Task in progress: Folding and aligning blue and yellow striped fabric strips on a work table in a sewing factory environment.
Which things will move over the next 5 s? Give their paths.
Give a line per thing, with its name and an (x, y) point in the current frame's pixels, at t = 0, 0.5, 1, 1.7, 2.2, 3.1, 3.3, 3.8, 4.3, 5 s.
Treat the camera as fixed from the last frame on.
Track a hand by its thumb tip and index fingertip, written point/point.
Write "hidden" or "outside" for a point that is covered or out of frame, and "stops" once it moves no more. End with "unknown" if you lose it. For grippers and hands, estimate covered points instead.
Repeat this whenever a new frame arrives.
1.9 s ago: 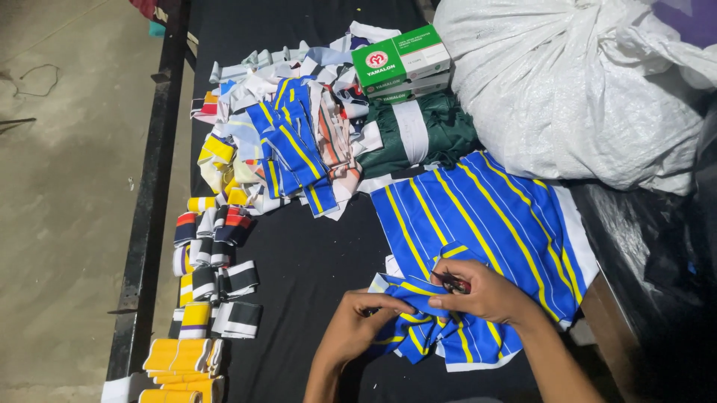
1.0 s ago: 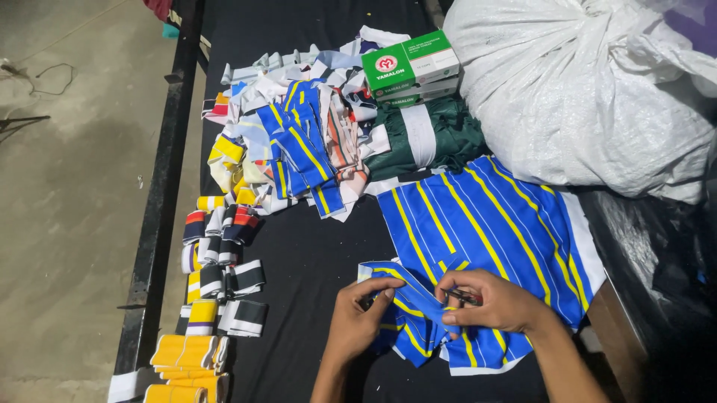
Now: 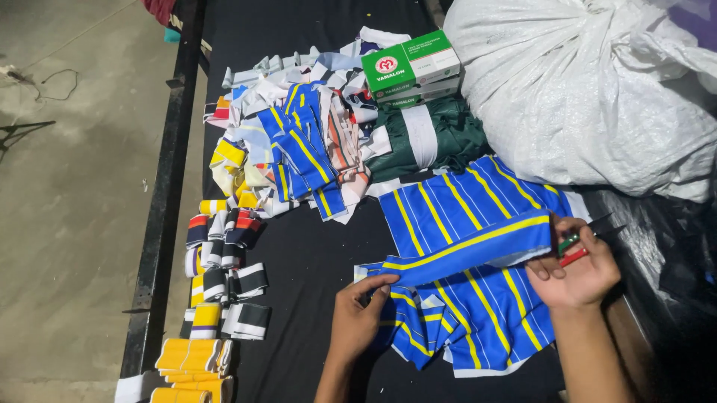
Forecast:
red and green thread snips: (579, 244) (525, 261) (457, 294) stops
left hand: (386, 284)/(398, 278) (390, 290)/(408, 289) (409, 296)/(415, 289) (410, 296)/(415, 291) (412, 297)/(413, 290) (415, 302)/(417, 286) (417, 303)/(419, 286) (413, 302)/(414, 281) (421, 302)/(417, 276) (423, 301)/(419, 274)
right hand: (586, 232)/(561, 231) (527, 260)/(492, 248) (440, 301)/(421, 299) (433, 296)/(423, 293) (436, 299)/(425, 286) (440, 298)/(427, 289) (441, 299)/(427, 291) (442, 300)/(429, 293) (438, 302)/(428, 293) (436, 297)/(427, 290)

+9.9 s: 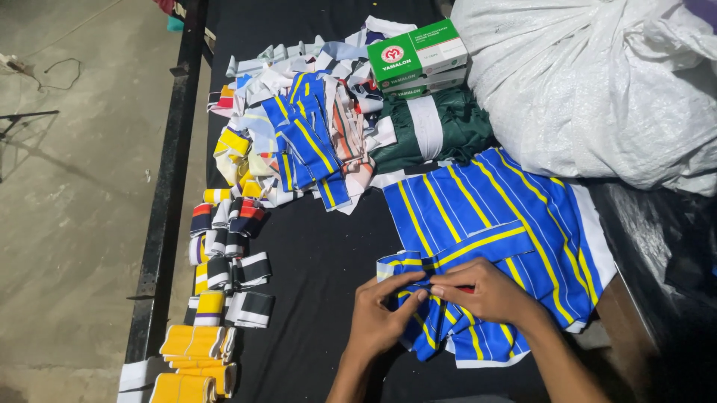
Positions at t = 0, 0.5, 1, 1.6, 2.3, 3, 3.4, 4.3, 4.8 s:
right hand: (433, 294)/(424, 283) (433, 295)/(424, 286) (435, 293)/(427, 283) (434, 294)/(425, 285) (432, 292)/(420, 294) (426, 294)/(426, 305) (429, 295)/(419, 288) (431, 292)/(420, 282) (429, 293)/(416, 283)

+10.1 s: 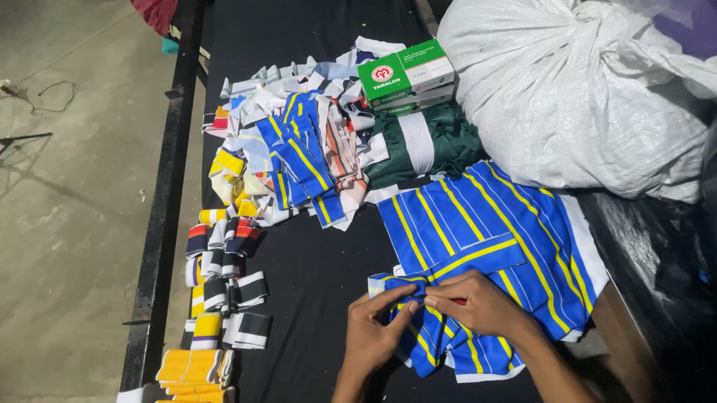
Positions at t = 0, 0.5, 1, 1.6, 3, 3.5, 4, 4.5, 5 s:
left hand: (417, 304)/(416, 286) (419, 305)/(418, 289) (421, 306)/(421, 289) (409, 300)/(416, 293) (419, 309)/(421, 297) (421, 310)/(422, 298) (421, 310)/(421, 292) (397, 297)/(402, 291) (398, 298)/(403, 294)
right hand: (426, 303)/(416, 303) (425, 304)/(418, 306) (423, 302)/(423, 312) (423, 304)/(416, 305) (424, 307)/(439, 322) (423, 309)/(440, 323) (424, 308)/(438, 323) (427, 308)/(415, 294) (429, 304)/(417, 290)

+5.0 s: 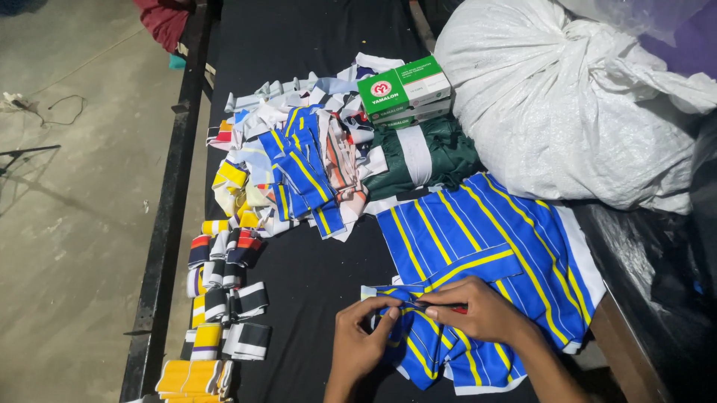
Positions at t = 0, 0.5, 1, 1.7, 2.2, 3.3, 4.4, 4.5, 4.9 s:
left hand: (397, 308)/(402, 305) (396, 311)/(403, 307) (398, 309)/(396, 297) (412, 318)/(410, 304) (411, 317)/(412, 306) (414, 319)/(414, 306) (408, 316)/(410, 306) stops
right hand: (428, 314)/(417, 300) (424, 305)/(409, 291) (420, 314)/(407, 300) (420, 317)/(411, 304) (418, 317)/(408, 311) (420, 318)/(411, 309) (423, 319)/(415, 310) (422, 318)/(416, 316) (422, 317)/(416, 316)

